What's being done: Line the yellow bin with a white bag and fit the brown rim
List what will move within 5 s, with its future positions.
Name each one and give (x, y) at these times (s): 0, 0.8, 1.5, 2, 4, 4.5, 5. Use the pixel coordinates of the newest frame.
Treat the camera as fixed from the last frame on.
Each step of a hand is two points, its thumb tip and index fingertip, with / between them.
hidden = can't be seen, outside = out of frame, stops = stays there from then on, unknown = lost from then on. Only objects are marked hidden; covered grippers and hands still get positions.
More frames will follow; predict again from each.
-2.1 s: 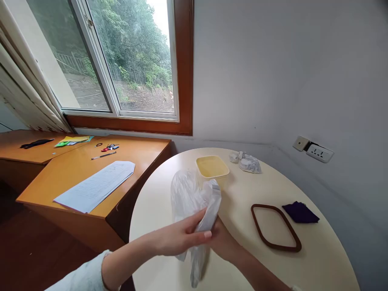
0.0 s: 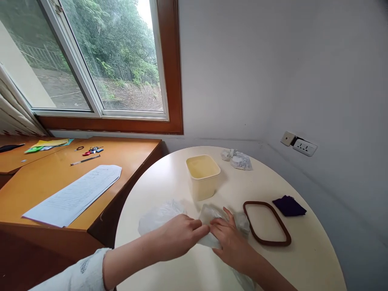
white plastic bag: (203, 226) (240, 151) (213, 152) (214, 151) (206, 179) (203, 177) (201, 180)
left hand: (194, 235)/(204, 236) (208, 157)/(209, 151) (214, 161)/(213, 154) (207, 153)/(209, 148) (175, 166)/(177, 167) (185, 162)/(186, 168) (178, 183)/(177, 182)
right hand: (213, 245)/(201, 230) (266, 153)/(265, 144) (220, 154)/(213, 147) (223, 146)/(220, 134) (241, 167)/(239, 168) (222, 168)/(221, 172) (226, 180)/(229, 180)

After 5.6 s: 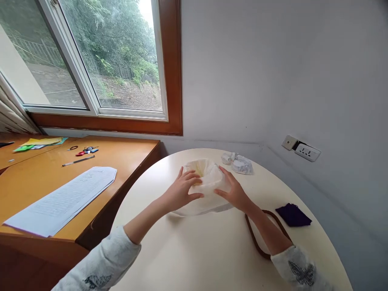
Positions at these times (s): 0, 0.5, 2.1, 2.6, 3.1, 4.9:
white plastic bag: (205, 188) (214, 198) (211, 203) (213, 207) (213, 207) (228, 240)
small yellow bin: (204, 184) (213, 196) (230, 213) (233, 219) (231, 215) (230, 230)
left hand: (204, 196)/(204, 185) (204, 210)/(203, 213) (227, 239)/(222, 248) (227, 241)/(221, 249) (227, 240)/(223, 250) (222, 263)/(197, 193)
right hand: (217, 189)/(220, 167) (245, 202)/(236, 191) (216, 215)/(215, 214) unknown

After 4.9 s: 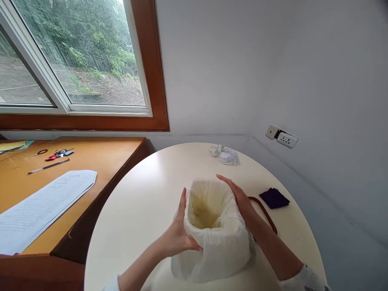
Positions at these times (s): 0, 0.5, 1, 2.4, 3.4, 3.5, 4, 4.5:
white plastic bag: (212, 231) (211, 232) (211, 232) (205, 226) (201, 222) (200, 221) (200, 219) (200, 216)
small yellow bin: (210, 222) (210, 223) (209, 224) (203, 214) (200, 210) (199, 209) stops
brown square rim: (261, 217) (261, 217) (261, 217) (261, 217) (261, 217) (261, 217) (254, 219) (253, 205)

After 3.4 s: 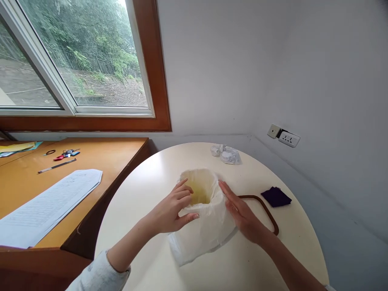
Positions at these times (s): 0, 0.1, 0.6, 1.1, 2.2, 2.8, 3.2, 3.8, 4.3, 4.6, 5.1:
brown square rim: (258, 215) (258, 215) (255, 216) (253, 201) (229, 184) (201, 185) (201, 172) (199, 174) (199, 184) (200, 186) (200, 188)
left hand: (198, 215)/(186, 216) (196, 215)/(187, 212) (191, 215)/(176, 179) unknown
right hand: (226, 201)/(221, 181) (225, 206)/(220, 186) (248, 237)/(246, 229) (258, 224)/(256, 218) (239, 214)/(234, 210) (229, 212)/(219, 210) (223, 197)/(217, 187) (224, 174)/(217, 170) (222, 178)/(211, 170) (222, 178)/(210, 169) (221, 178)/(207, 170)

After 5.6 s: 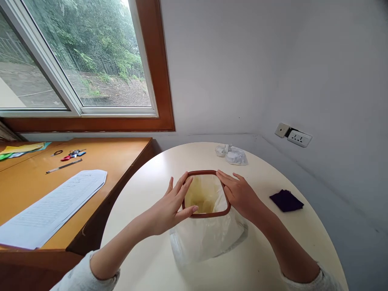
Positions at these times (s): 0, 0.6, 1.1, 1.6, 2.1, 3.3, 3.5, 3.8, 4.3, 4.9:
white plastic bag: (208, 223) (206, 227) (211, 230) (207, 228) (242, 203) (262, 185) stops
small yellow bin: (206, 210) (202, 211) (205, 208) (206, 211) (245, 190) (266, 180) stops
brown square rim: (206, 194) (202, 194) (204, 190) (206, 195) (249, 171) (270, 161) stops
dark purple cloth: (286, 200) (286, 200) (286, 200) (287, 202) (281, 225) (290, 222) (292, 224) stops
left hand: (195, 207)/(192, 178) (180, 206)/(187, 203) (228, 201)/(224, 211) (191, 213)/(199, 211) (257, 190)/(255, 188) (213, 206)/(217, 198) (188, 240)/(194, 212) (189, 257)/(195, 226) (190, 255)/(195, 226) (188, 252)/(193, 229)
right hand: (228, 185)/(214, 174) (262, 206)/(255, 191) (275, 217)/(266, 204) (288, 212)/(283, 202) (286, 233)/(280, 229) (299, 230)/(297, 217) (271, 231)/(265, 215) (225, 252)/(218, 224) (223, 251)/(217, 225) (223, 251)/(217, 227)

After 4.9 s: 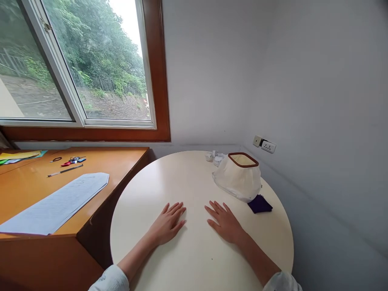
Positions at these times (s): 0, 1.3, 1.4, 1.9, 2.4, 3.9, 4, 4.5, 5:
left hand: (184, 222)/(188, 208) (181, 215)/(185, 209) (180, 214)/(183, 213) (171, 213)/(175, 213) (170, 212)/(174, 214) (170, 210)/(173, 211) (169, 211)/(173, 211) (184, 196)/(186, 198) (187, 196)/(189, 199)
right hand: (210, 219)/(206, 207) (211, 215)/(206, 206) (211, 215)/(206, 206) (214, 210)/(211, 215) (218, 205)/(216, 206) (221, 205)/(216, 205) (222, 206)/(216, 206) (221, 203)/(217, 205) (220, 203)/(215, 203)

